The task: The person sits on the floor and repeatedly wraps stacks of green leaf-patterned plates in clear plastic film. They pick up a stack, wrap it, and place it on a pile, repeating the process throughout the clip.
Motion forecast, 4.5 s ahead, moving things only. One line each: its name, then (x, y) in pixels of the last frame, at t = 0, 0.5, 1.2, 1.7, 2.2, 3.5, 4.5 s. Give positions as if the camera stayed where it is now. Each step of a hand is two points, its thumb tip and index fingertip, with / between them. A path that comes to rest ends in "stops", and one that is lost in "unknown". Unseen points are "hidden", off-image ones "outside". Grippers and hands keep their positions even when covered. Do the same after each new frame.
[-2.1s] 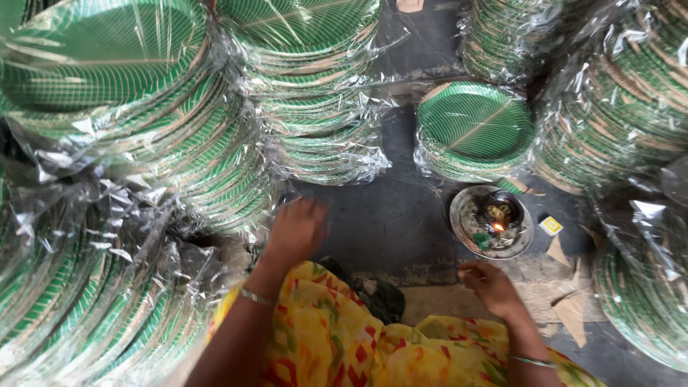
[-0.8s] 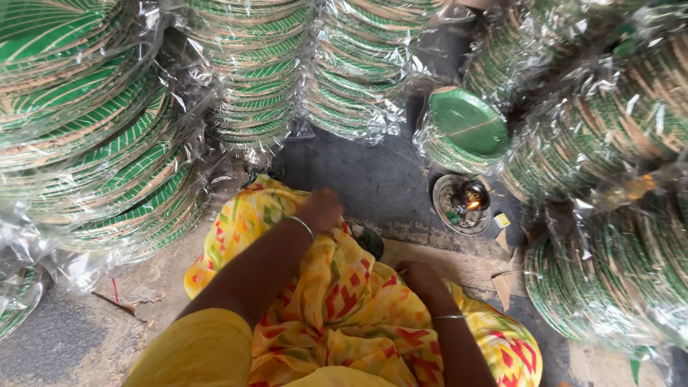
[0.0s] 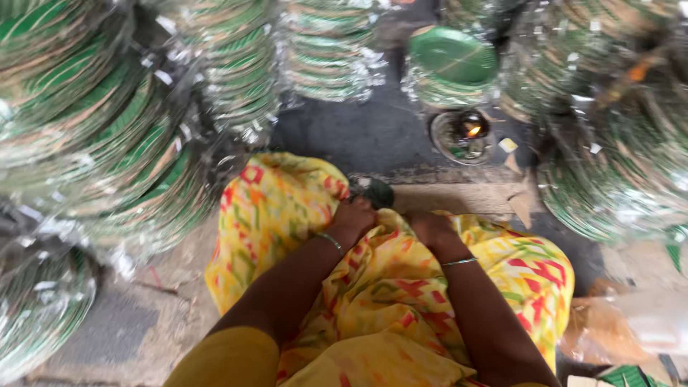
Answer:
left hand: (369, 222)/(373, 218) (365, 217)/(363, 216) (372, 214)/(367, 208) (386, 224)/(372, 228) (384, 228)/(371, 235) (376, 229)/(362, 236) (378, 231)/(363, 237)
right hand: (397, 224)/(404, 217) (397, 220)/(405, 222) (393, 235)/(398, 229) (393, 224)/(401, 228) (387, 217)/(398, 223) (376, 224)/(376, 222) (377, 225)/(378, 228)

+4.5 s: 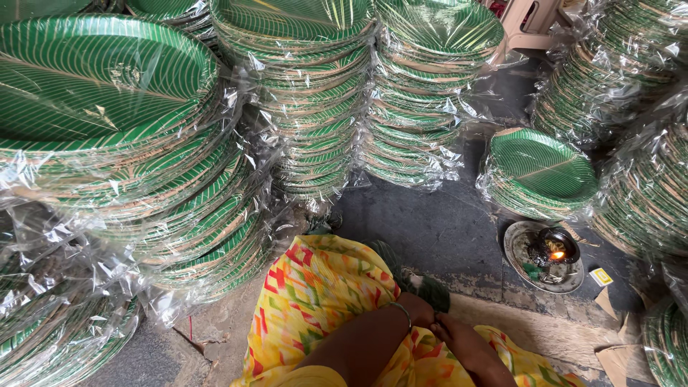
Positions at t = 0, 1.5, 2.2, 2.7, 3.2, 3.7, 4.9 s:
right hand: (432, 326)/(433, 327) (440, 311)/(443, 286) (433, 327)/(431, 321) (432, 326)/(431, 319) (432, 327)/(432, 324) (434, 329)/(434, 329) (433, 328)/(433, 322)

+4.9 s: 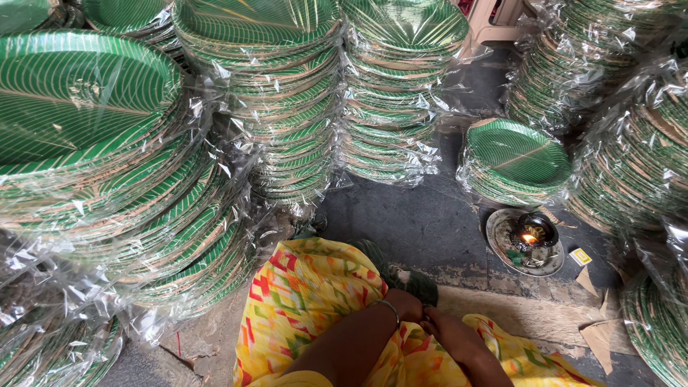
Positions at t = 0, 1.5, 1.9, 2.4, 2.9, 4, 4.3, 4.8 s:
plastic-wrapped stack of green plates: (517, 154) (517, 154) (517, 154) (517, 154) (530, 116) (432, 224) (443, 225) (419, 254)
left hand: (420, 321)/(405, 324) (420, 306)/(420, 299) (421, 283)/(426, 278) (441, 167)/(423, 136) (469, 94)/(480, 85) (406, 124)/(420, 131) (356, 202)/(366, 201) (383, 255)/(355, 245)
right hand: (423, 323)/(423, 317) (391, 313)/(391, 315) (415, 301)/(416, 299) (414, 287)/(414, 283) (406, 294)/(406, 291) (516, 244)/(514, 240) (521, 294)/(516, 284) (440, 289)/(467, 296)

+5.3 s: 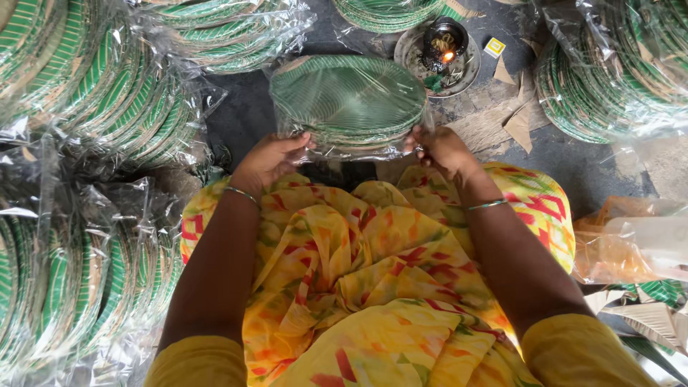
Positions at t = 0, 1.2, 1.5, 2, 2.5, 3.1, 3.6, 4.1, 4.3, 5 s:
plastic-wrapped stack of green plates: (348, 104) (358, 116) (370, 108) (364, 106) (360, 137) (358, 137) (367, 126) (351, 124) (347, 125) (246, 8)
left hand: (303, 140)/(308, 152) (296, 65)/(297, 57) (325, 39)/(322, 39) (317, 41)/(318, 31) (312, 62)/(314, 62) (258, 52)/(275, 65) (327, 123)/(304, 117) (300, 111)/(284, 100) (301, 121)/(278, 85) unknown
right hand: (416, 131)/(410, 145) (420, 62)/(420, 64) (435, 57)/(436, 52) (429, 67)/(434, 51) (351, 82)/(347, 76) (371, 76)/(378, 71) (438, 72)/(437, 76) (426, 93)/(427, 88) (416, 110)/(417, 91) (442, 114)/(441, 103)

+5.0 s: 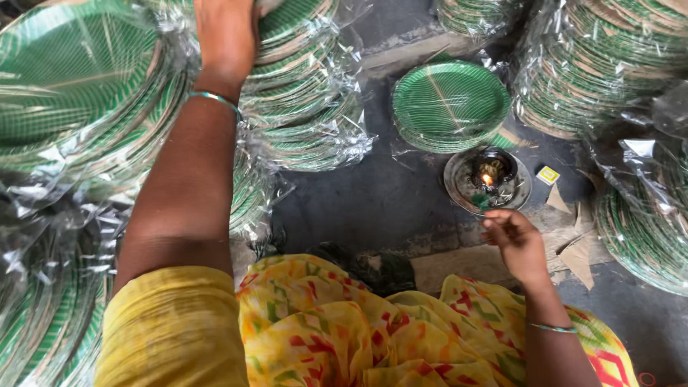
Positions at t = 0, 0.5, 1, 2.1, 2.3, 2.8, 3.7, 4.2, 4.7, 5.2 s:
plastic-wrapped stack of green plates: (321, 121) (256, 35) hidden hidden hidden hidden hidden hidden hidden hidden
plastic-wrapped stack of green plates: (450, 104) (450, 104) (450, 104) (450, 104) (450, 104) (450, 104) (398, 227) (380, 194) (385, 194) (392, 199)
right hand: (489, 223)/(488, 214) (471, 232)/(472, 221) (453, 250)/(455, 236) (443, 255)/(448, 239) (441, 257)/(446, 239) (443, 254)/(447, 236) (484, 198)/(474, 195) (439, 268)/(440, 269) (415, 242)/(427, 248) (464, 237)/(457, 231)

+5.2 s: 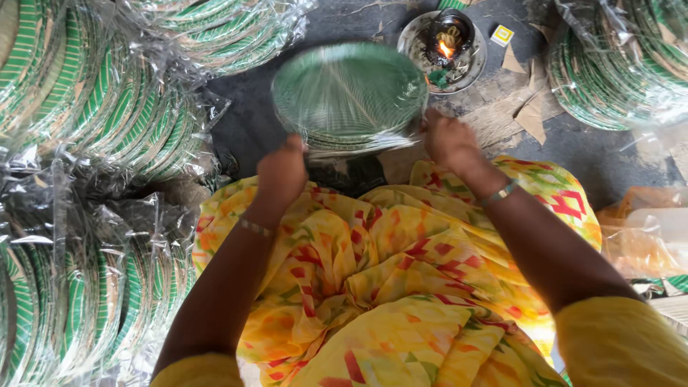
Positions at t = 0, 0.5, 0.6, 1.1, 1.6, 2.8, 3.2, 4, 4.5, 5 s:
plastic-wrapped stack of green plates: (349, 97) outside outside (378, 113) (373, 116) (388, 132) (372, 122) hidden hidden hidden
metal dish with lit oil lamp: (442, 52) (442, 52) (442, 52) (442, 52) (442, 52) (442, 52) (442, 52) (442, 52) (443, 55) (408, 82)
left hand: (298, 155)/(297, 148) (252, 40)/(251, 39) (259, 47)/(258, 38) (328, 54)/(326, 55) (318, 54)/(316, 50) (339, 140)/(323, 140) (314, 120)/(299, 120) unknown
right hand: (431, 129)/(424, 125) (418, 64)/(415, 74) (432, 69)/(424, 73) (437, 66)/(435, 61) (431, 83)/(436, 65) (452, 80)/(451, 81) (439, 77)/(439, 76) (471, 111)/(492, 106) (468, 118)/(486, 106) (470, 113)/(495, 101)

